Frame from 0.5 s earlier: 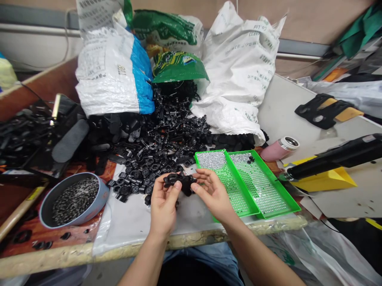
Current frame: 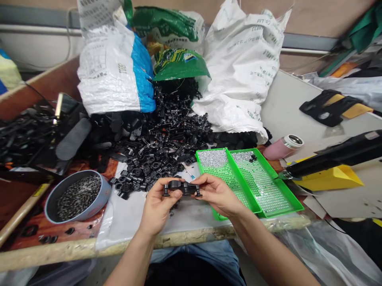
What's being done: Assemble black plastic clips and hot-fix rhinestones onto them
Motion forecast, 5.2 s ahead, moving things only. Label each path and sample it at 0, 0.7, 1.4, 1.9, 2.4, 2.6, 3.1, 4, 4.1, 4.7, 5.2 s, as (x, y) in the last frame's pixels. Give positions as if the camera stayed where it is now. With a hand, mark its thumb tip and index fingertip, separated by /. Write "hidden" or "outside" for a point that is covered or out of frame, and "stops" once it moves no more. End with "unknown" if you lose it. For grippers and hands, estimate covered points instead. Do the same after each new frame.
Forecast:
black plastic clip assembly: (182, 188) (192, 214) (200, 216) (206, 204) (204, 199) stops
black corded electric screwdriver: (334, 157) (334, 157) (334, 157) (281, 158) (272, 159) (270, 159) (272, 160) (251, 166) (257, 166) (251, 171) (246, 168)
left hand: (182, 191)/(179, 183) (185, 219)/(192, 200) (195, 214)/(203, 198) (212, 209)/(205, 193) (210, 203)/(204, 190) (210, 203)/(204, 190) (209, 202)/(203, 190) (210, 204)/(206, 194) stops
right hand: (196, 196)/(195, 185) (204, 203)/(193, 195) (214, 202)/(207, 196) (249, 164)/(251, 157) (239, 157)/(247, 157) (240, 158)/(247, 158) (241, 158)/(249, 158) (212, 175)/(218, 168) (220, 170)/(227, 163) (215, 176)/(221, 171) (212, 175)/(217, 170)

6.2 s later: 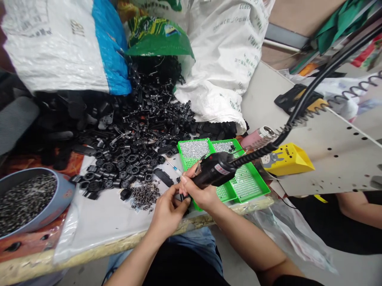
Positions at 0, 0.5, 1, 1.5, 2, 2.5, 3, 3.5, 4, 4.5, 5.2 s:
black plastic clip assembly: (182, 198) (186, 194) (185, 191) (184, 191) (185, 194) (187, 200) (186, 201) (185, 202) (164, 194) (140, 187) (154, 178)
black corded electric screwdriver: (212, 172) (254, 156) (249, 156) (236, 178) (249, 184) (247, 177) (250, 172) (223, 174) (312, 147) stops
left hand: (188, 199)/(186, 193) (186, 192)/(184, 183) (186, 191)/(178, 176) (186, 193)/(180, 178) (188, 197)/(184, 179) (192, 199)/(188, 186) (191, 200)/(189, 188) (189, 200)/(190, 190) (171, 198)/(163, 178) (149, 192)/(132, 168) (161, 190)/(146, 164)
right hand: (181, 177)/(186, 179) (221, 154)/(228, 153) (220, 154)/(227, 154) (195, 183)/(201, 176) (202, 189)/(206, 179) (214, 173)/(221, 171) (205, 170)/(211, 163) (188, 176)/(193, 176) (227, 166)/(274, 164) (157, 169)/(154, 168) (162, 187)/(159, 172)

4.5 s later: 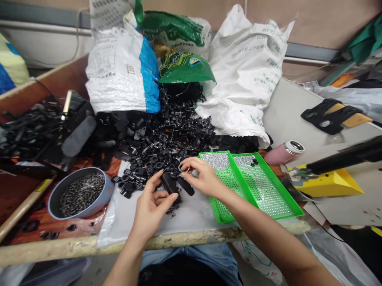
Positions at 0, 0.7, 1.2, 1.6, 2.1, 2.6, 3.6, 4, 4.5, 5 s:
black plastic clip assembly: (170, 186) (182, 179) (196, 194) (205, 196) (206, 196) (207, 198) (151, 203) (115, 207) (113, 210) (113, 210)
black corded electric screwdriver: (343, 158) (343, 158) (343, 158) (327, 166) (322, 174) (323, 174) (308, 153) (352, 147) stops
black plastic frame with small wheels: hidden hidden hidden hidden hidden hidden hidden hidden (189, 164) (186, 175)
left hand: (176, 193)/(161, 171) (187, 192)/(174, 168) (202, 201)/(200, 191) (211, 199)/(203, 192) (212, 199)/(204, 191) (214, 201)/(207, 193) (148, 208)/(149, 194) (112, 212)/(110, 199) (182, 194)/(179, 172) (174, 179)/(179, 174)
right hand: (181, 174)/(179, 173) (188, 189)/(185, 175) (220, 186)/(228, 178) (278, 163)/(285, 159) (282, 165)/(285, 169) (263, 170)/(265, 164) (289, 157)/(318, 148) (182, 149)/(182, 144) (191, 152)/(187, 157) (192, 170)/(185, 168)

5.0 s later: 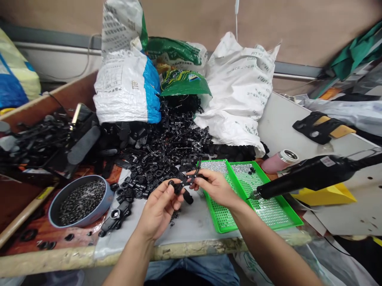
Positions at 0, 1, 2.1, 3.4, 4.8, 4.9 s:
black plastic frame with small wheels: (186, 183) (148, 198) (169, 197) (173, 200) (204, 184) (208, 180)
left hand: (175, 186)/(179, 182) (147, 196)/(148, 185) (171, 200)/(164, 184) (173, 204)/(170, 192) (186, 176)/(185, 179) (183, 172)/(183, 176)
right hand: (192, 178)/(185, 176) (185, 199)/(181, 195) (184, 206)/(177, 202) (180, 189)/(176, 189) (204, 180)/(203, 184) (207, 177)/(207, 183)

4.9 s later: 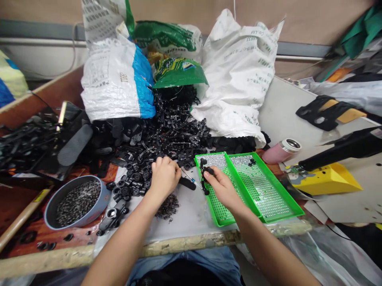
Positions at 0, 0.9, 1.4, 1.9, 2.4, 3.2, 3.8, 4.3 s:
black plastic frame with small wheels: (205, 176) (193, 190) (191, 195) (191, 202) (189, 205) (191, 203) (189, 203) (193, 209)
black plastic clip body: (171, 168) (178, 204) (180, 208) (181, 198) (182, 193) (186, 191) (184, 193) (190, 203)
left hand: (180, 168)/(180, 172) (176, 199)/(176, 184) (177, 202)/(180, 190) (181, 197)/(177, 181) (185, 199)/(181, 186) (193, 198)/(186, 187) (190, 194)/(183, 190) (195, 198)/(194, 193)
right hand: (204, 172)/(204, 178) (192, 187)/(189, 182) (186, 191)/(185, 183) (183, 196)/(185, 190) (183, 193)/(186, 190) (185, 193)/(192, 191) (225, 142)/(225, 141) (194, 182)/(189, 190)

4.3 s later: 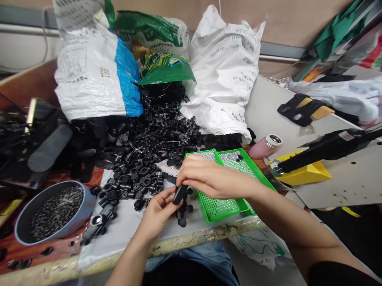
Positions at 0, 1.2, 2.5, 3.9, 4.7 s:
black corded electric screwdriver: (322, 150) (322, 150) (322, 150) (322, 150) (277, 148)
black plastic frame with small wheels: (183, 211) (176, 196) (182, 220) (195, 219) (197, 212)
black plastic clip body: (180, 204) (172, 188) (179, 214) (193, 209) (193, 203)
flat black plastic cover: (180, 193) (172, 184) (181, 208) (193, 205) (194, 199)
left hand: (185, 199)/(184, 193) (176, 192)/(172, 184) (171, 212)/(176, 206) (201, 207)/(195, 194) (203, 203)/(196, 190)
right hand: (183, 184)/(177, 192) (175, 199)/(179, 183) (196, 196)/(182, 195) unknown

